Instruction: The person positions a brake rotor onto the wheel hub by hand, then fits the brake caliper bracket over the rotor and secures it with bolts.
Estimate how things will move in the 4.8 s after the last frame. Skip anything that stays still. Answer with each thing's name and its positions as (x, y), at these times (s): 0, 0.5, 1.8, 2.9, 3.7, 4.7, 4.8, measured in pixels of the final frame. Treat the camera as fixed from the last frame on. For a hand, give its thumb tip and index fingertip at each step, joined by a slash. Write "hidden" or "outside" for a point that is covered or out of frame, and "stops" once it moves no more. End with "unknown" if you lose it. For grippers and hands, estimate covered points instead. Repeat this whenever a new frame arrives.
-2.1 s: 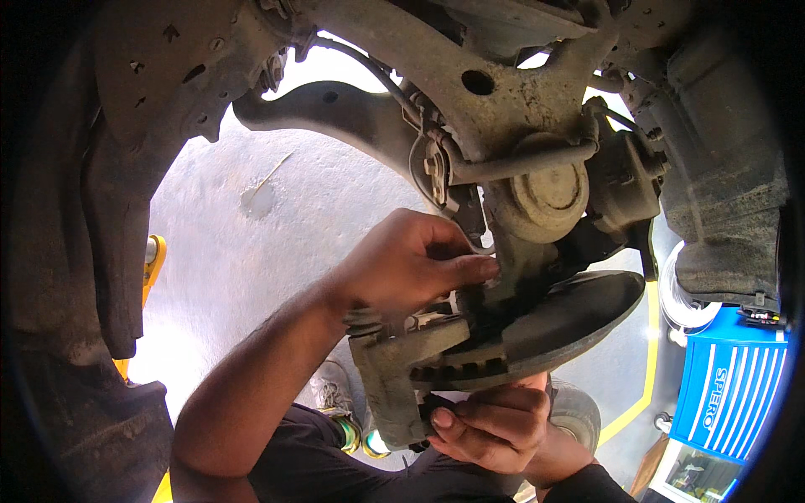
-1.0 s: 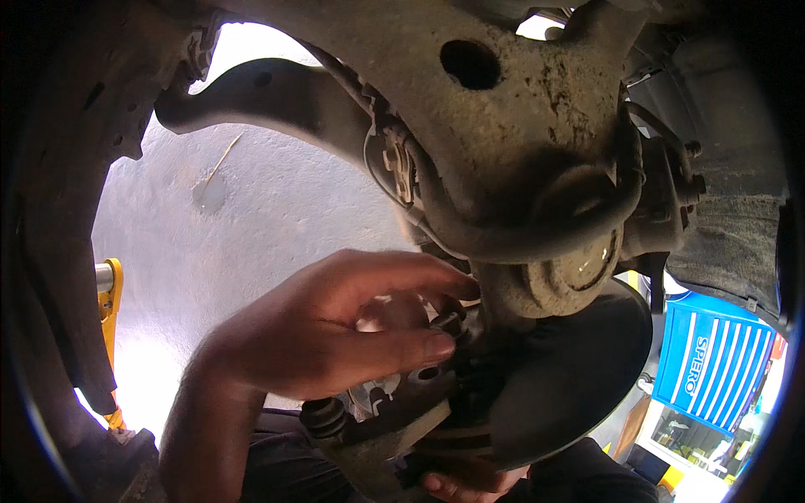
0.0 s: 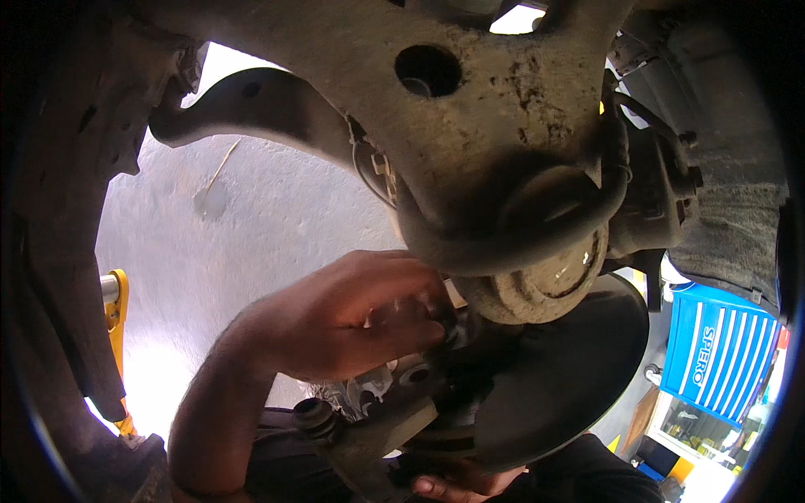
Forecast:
brake caliper bracket: (365, 453) (360, 457) (416, 440) (409, 406) (432, 398) (396, 416) (397, 410)
steel mounting bolt: (450, 333) (362, 344) (437, 303) hidden (451, 241) hidden hidden
left hand: (442, 330)/(436, 309) (301, 273)/(361, 304) (426, 261)/(423, 272) (421, 267)/(432, 236) (444, 255)/(442, 242) (399, 269)/(408, 233) (402, 269)/(412, 235)
right hand: (423, 470)/(411, 479) (424, 472)/(415, 477) (441, 474)/(469, 398) (458, 424)/(458, 370) (485, 425)/(478, 368) (451, 429)/(460, 348) (452, 425)/(462, 341)

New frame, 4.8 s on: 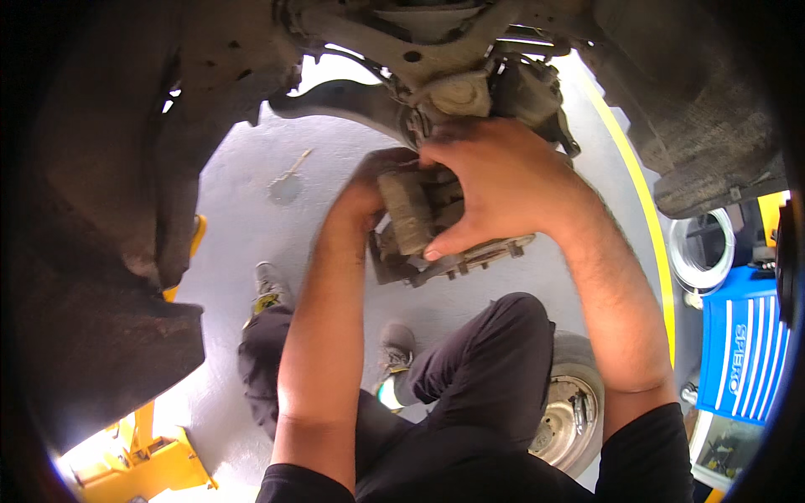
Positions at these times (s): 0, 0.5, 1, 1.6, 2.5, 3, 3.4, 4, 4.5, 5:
left hand: (421, 172)/(430, 163) (429, 168)/(431, 160) (425, 179)/(435, 175) (443, 172)/(443, 169) (432, 175)/(431, 172) (424, 168)/(432, 170) (419, 169)/(437, 170) (415, 167)/(426, 166) (416, 170)/(431, 169) (424, 166)/(436, 168)

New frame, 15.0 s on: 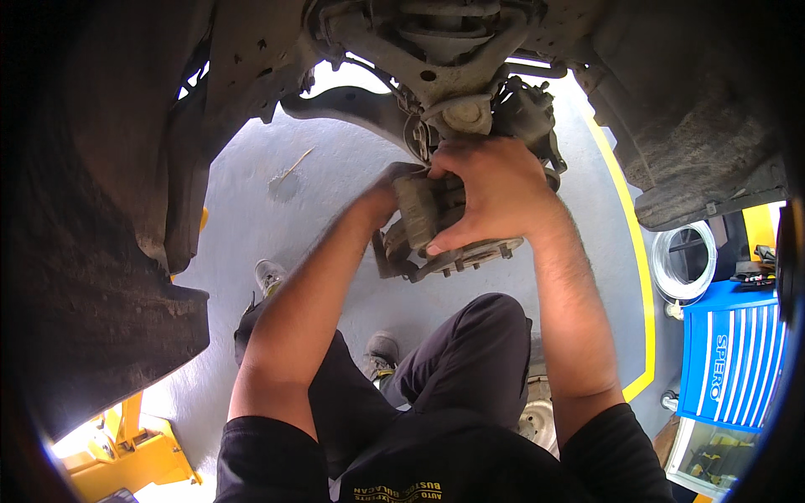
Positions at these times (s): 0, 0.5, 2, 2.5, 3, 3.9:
left hand: (434, 181)/(440, 179) (429, 181)/(439, 181) (435, 182)/(442, 179) (438, 176)/(446, 175) (449, 174)/(455, 173) (427, 180)/(429, 166)
right hand: (445, 241)/(450, 177) (445, 243)/(449, 179) (447, 242)/(450, 175) (437, 213)/(442, 167) (421, 171)/(435, 170) (404, 177)/(409, 167)

